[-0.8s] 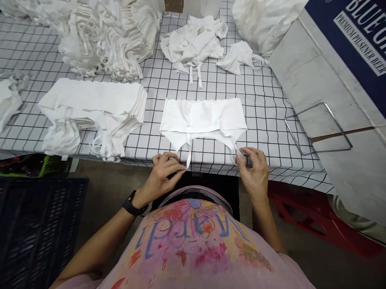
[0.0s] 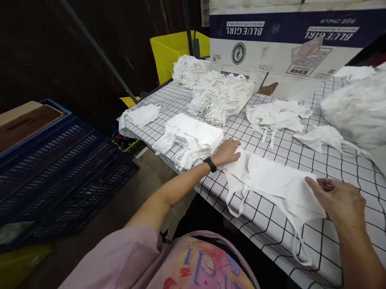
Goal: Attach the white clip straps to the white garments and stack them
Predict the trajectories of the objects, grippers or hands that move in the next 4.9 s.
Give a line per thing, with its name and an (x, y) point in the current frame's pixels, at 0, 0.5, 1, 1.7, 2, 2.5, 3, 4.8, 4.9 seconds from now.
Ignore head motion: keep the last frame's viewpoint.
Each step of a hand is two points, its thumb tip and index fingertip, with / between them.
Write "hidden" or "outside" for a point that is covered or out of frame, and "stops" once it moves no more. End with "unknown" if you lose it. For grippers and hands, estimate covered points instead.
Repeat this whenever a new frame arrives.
white camisole top with looped straps: (274, 181) (274, 181) (283, 185) (283, 185) (283, 185) (268, 178) (270, 178) (294, 107) (286, 101)
left hand: (240, 153)/(241, 145) (236, 150)/(240, 148) (190, 130)/(182, 122) (186, 123)/(182, 119) (188, 124)/(185, 117) (205, 128)/(203, 126) (242, 153)/(244, 152) (211, 71)/(201, 77) (208, 61)/(198, 72)
right hand: (306, 179)/(318, 186) (319, 182)/(324, 183) (243, 147)/(243, 136) (200, 131)/(201, 124) (197, 146)/(195, 135) (254, 165)/(250, 160) unknown

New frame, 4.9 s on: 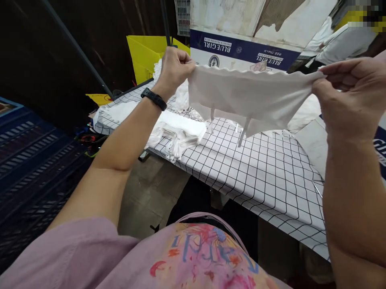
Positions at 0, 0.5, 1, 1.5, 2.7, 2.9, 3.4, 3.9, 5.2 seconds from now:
white camisole top with looped straps: (249, 96) (239, 100) (194, 124) (167, 135) (185, 129) (185, 129) (177, 125) (181, 122) (181, 122)
left hand: (198, 65)/(191, 71) (176, 69)/(177, 65) (125, 99)/(124, 90) (133, 109)/(133, 104) (160, 112)/(161, 110) (159, 115)/(160, 114) (158, 132)/(157, 134) (186, 143)/(189, 146) (248, 116)/(244, 117)
right hand: (315, 82)/(317, 67) (295, 86)/(301, 68) unknown

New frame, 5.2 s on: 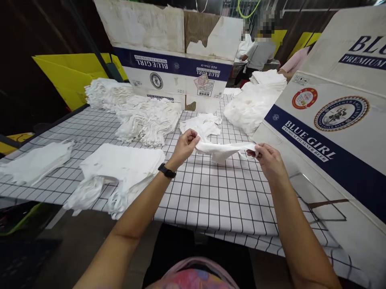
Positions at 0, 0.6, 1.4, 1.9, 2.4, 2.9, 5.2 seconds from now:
white camisole top with clip straps: (224, 150) (209, 187) (216, 195) (217, 171) (211, 202) (211, 200) (238, 138)
left hand: (201, 139)/(197, 140) (186, 190)/(183, 194) (172, 193)/(176, 189) (159, 167)/(167, 164) (173, 215)/(175, 212) (179, 186)/(181, 182) (110, 93)/(113, 91)
right hand: (253, 147)/(251, 152) (225, 190)/(226, 183) (252, 199)/(250, 194) (267, 178)/(260, 169) (243, 212)/(247, 208) (236, 189)/(238, 182) unknown

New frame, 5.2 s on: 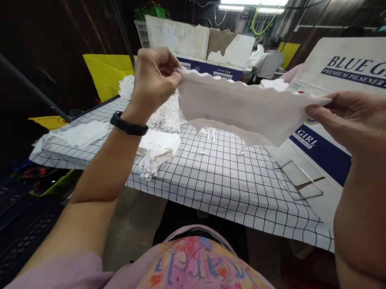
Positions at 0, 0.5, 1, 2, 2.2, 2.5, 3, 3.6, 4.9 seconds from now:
white camisole top with clip straps: (241, 111) (240, 148) (238, 187) (221, 159) stops

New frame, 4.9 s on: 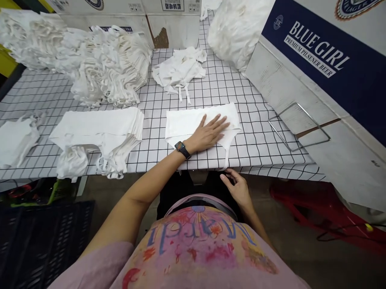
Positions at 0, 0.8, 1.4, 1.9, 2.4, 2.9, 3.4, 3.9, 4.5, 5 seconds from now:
left hand: (224, 136)/(233, 124) (233, 151)/(240, 134) (234, 151)/(240, 133) (212, 133)/(214, 126) (213, 128)/(216, 130) (222, 126)/(223, 127) (222, 130)/(221, 133) (222, 131)/(221, 136) stops
right hand: (222, 173)/(222, 171) (261, 210)/(255, 201) (291, 204)/(280, 195) (256, 168)/(253, 165) (229, 141)/(228, 142) (224, 131)/(224, 136) (222, 131)/(223, 137) (222, 133)/(224, 140) (224, 132)/(227, 138) (228, 138)/(229, 144)

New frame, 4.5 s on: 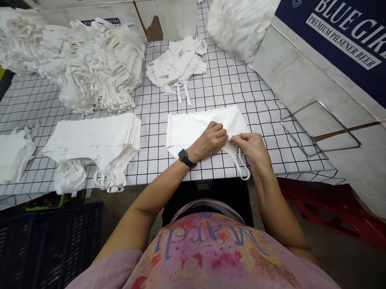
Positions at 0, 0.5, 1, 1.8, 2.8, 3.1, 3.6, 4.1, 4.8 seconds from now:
left hand: (229, 136)/(223, 145) (228, 137)/(225, 143) (190, 143)/(196, 137) (187, 163)/(187, 151) (188, 163)/(187, 151) (187, 162)/(187, 150) (184, 160)/(188, 151) stops
right hand: (230, 138)/(233, 145) (236, 146)/(236, 151) (223, 186)/(221, 183) (198, 214)/(200, 221) (223, 213)/(219, 208) (210, 195)/(206, 187) (186, 180)/(187, 178) (180, 189)/(184, 188) (218, 233)/(213, 209)

